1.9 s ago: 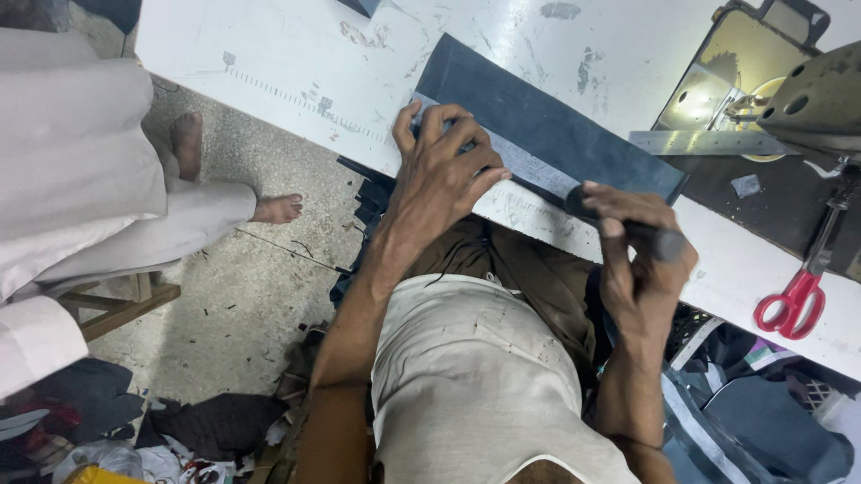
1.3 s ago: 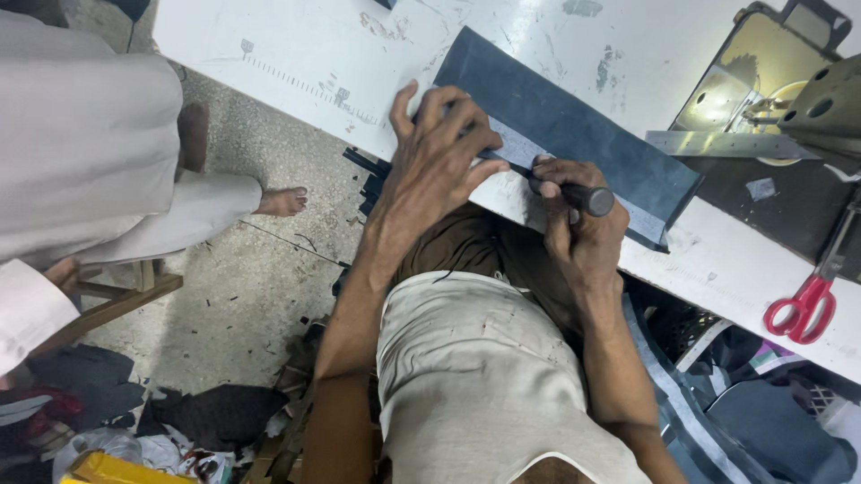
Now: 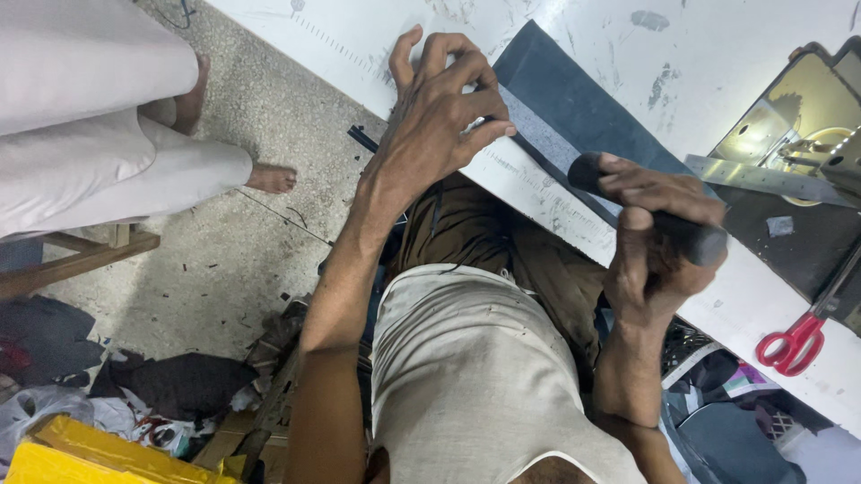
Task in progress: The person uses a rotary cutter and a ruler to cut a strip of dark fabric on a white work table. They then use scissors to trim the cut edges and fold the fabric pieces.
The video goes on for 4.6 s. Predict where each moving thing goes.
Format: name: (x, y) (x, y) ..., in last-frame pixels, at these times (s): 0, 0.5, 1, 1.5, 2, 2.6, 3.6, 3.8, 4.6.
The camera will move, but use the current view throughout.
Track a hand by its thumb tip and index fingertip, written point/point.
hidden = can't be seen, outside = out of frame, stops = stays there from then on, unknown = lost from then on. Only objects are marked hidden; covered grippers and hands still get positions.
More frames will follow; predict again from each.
dark blue fabric strip with pale stripe: (596, 128) (620, 152) (588, 134) (621, 151) (624, 154) (648, 163) (705, 87) (729, 2) (613, 36)
black pestle-shaped hammer: (643, 208) (568, 162) (650, 179) (557, 146) (541, 140) (570, 137) (782, 211) (764, 147) (643, 188)
left hand: (514, 137)/(501, 125) (507, 134)/(494, 116) (499, 123)/(486, 109) (499, 124)/(490, 108) (492, 112)/(483, 103) (490, 108)/(485, 101) outside outside (581, 173)/(591, 154)
right hand: (629, 187)/(641, 180) (543, 145)/(545, 140) (599, 155)/(608, 155) (534, 142)/(538, 136) (523, 138)/(521, 132) (528, 111)/(535, 109) (710, 198)/(687, 164) (722, 180)/(721, 139) (629, 191)/(625, 165)

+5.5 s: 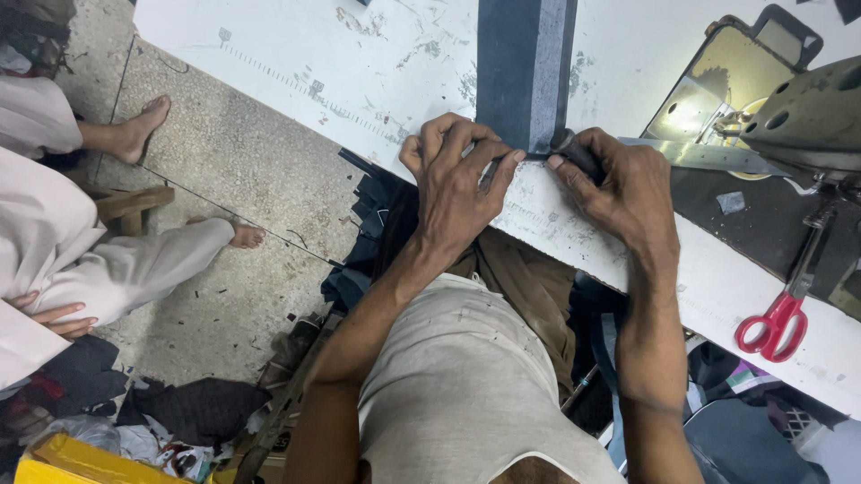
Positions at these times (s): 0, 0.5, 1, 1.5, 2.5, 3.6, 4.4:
dark blue fabric strip with pale stripe: (525, 51) (524, 63) (522, 65) (531, 47) (535, 47) (535, 53) (504, 71)
black pestle-shaped hammer: (584, 159) (581, 147) (572, 146) (552, 152) (561, 162) (512, 156) (664, 96)
left hand: (521, 161)/(507, 157) (518, 162)/(502, 159) (520, 162)/(503, 158) (514, 169)/(508, 157) (499, 164)/(490, 156) (458, 147)/(453, 116) (492, 210)/(481, 188)
right hand: (552, 165)/(568, 159) (552, 161)/(567, 163) (542, 164)/(573, 141) (547, 148)/(538, 145) (537, 153)/(535, 152) (507, 161)/(512, 155) (541, 221)/(569, 184)

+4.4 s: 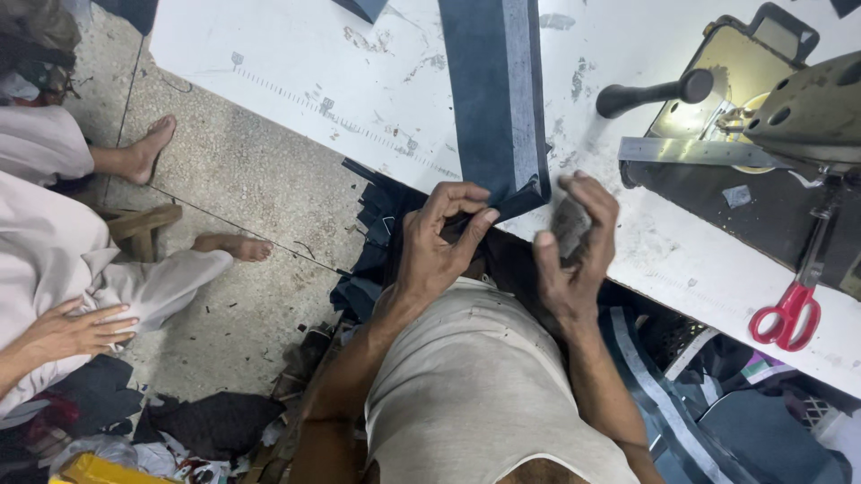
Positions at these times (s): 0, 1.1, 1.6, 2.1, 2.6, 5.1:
dark blue fabric strip with pale stripe: (495, 81) (499, 98) (498, 102) (494, 110) (494, 115) hidden
red-handled scissors: (802, 285) (802, 285) (802, 285) (802, 285) (802, 285) (826, 269)
left hand: (490, 215)/(479, 194) (506, 226)/(503, 216) (511, 231)/(505, 223) (522, 231)/(513, 224) (520, 233)/(512, 225) outside
right hand: (540, 225)/(565, 187) (523, 220)/(519, 215) (531, 226)/(535, 216) (531, 231)/(541, 223) (529, 226)/(534, 219) (759, 268)/(779, 255)

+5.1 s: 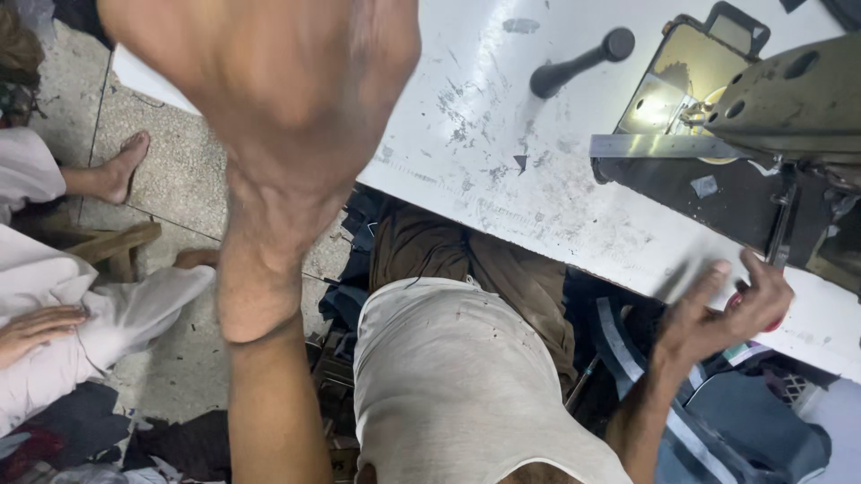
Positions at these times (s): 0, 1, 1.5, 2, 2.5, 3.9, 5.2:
dark blue fabric strip with pale stripe: hidden (411, 118) (407, 133) (407, 134) (413, 142) (404, 110) (382, 163)
red-handled scissors: (775, 269) (687, 343) (507, 302) (520, 298) (522, 300) (756, 263) (730, 268)
left hand: (425, 20)/outside (392, 239)/(424, 247) (428, 256)/(433, 245) (438, 256)/(454, 249) (451, 265)/(469, 262) (335, 17)/outside (473, 248)/(461, 220)
right hand: (723, 263)/(742, 249) (646, 342)/(663, 352) (484, 338)/(536, 311) (530, 328)/(551, 307) (518, 330)/(548, 313) (720, 290)/(756, 287) (487, 245)/(497, 237)

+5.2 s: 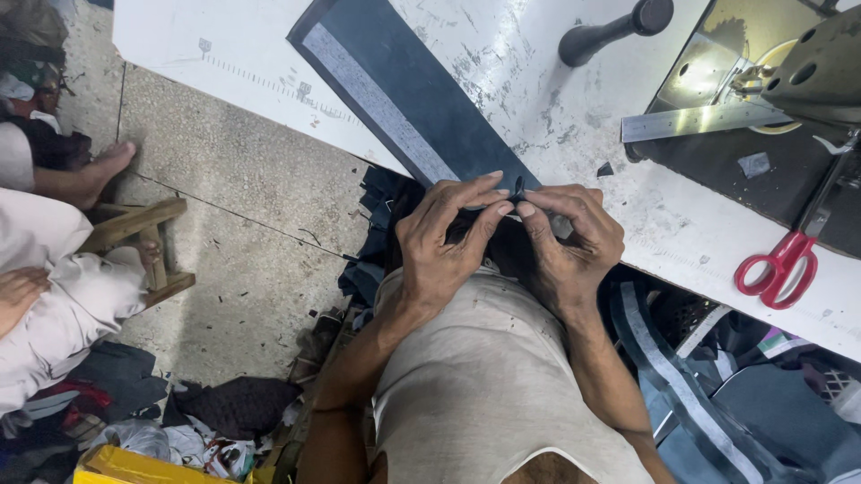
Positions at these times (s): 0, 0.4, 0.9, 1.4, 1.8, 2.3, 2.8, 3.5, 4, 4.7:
dark blue fabric strip with pale stripe: (410, 114) (407, 117) (403, 113) (404, 118) (404, 108) (410, 111) (409, 119) (464, 59) (447, 100) (456, 128)
black pestle-shaped hammer: (613, 31) (613, 31) (613, 31) (613, 31) (613, 31) (559, 128) (621, 158) outside stops
red-handled scissors: (799, 238) (799, 238) (799, 238) (799, 238) (799, 238) (799, 238) (799, 238) outside (795, 238) (633, 320)
left hand: (504, 208)/(493, 177) (509, 208)/(503, 194) (503, 204)/(498, 198) (506, 203)/(500, 183) (505, 154)/(490, 143) (490, 178)/(493, 148) (508, 184)/(480, 153) (542, 166)/(557, 140) (517, 208)/(506, 200) (532, 222)/(540, 236)
right hand: (520, 206)/(531, 198) (521, 205)/(531, 193) (510, 205)/(516, 201) (521, 197)/(520, 198) (593, 90)/(619, 63) (536, 130)/(544, 124) (594, 137)/(602, 130) (797, 267)/(823, 263) (757, 289)/(783, 291) (594, 336)/(622, 330)

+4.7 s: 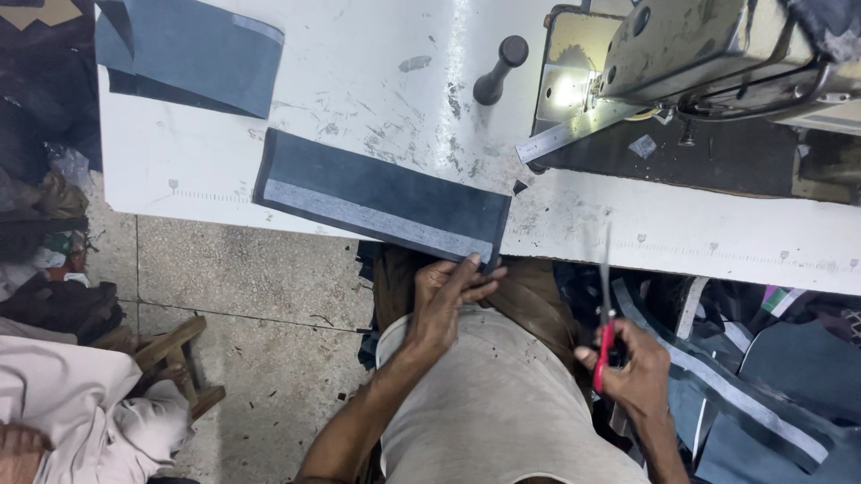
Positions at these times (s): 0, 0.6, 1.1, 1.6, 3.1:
red-handled scissors: (605, 323) (549, 298) (551, 295) (546, 288) (555, 289)
left hand: (472, 257)/(486, 267) (498, 257)/(504, 251) (490, 249)/(499, 246) (492, 247)/(505, 248) (497, 246)/(510, 255)
right hand: (578, 348)/(605, 335) (529, 332)/(572, 315) (547, 318)/(575, 317) (534, 312)/(570, 311) (544, 306)/(566, 310)

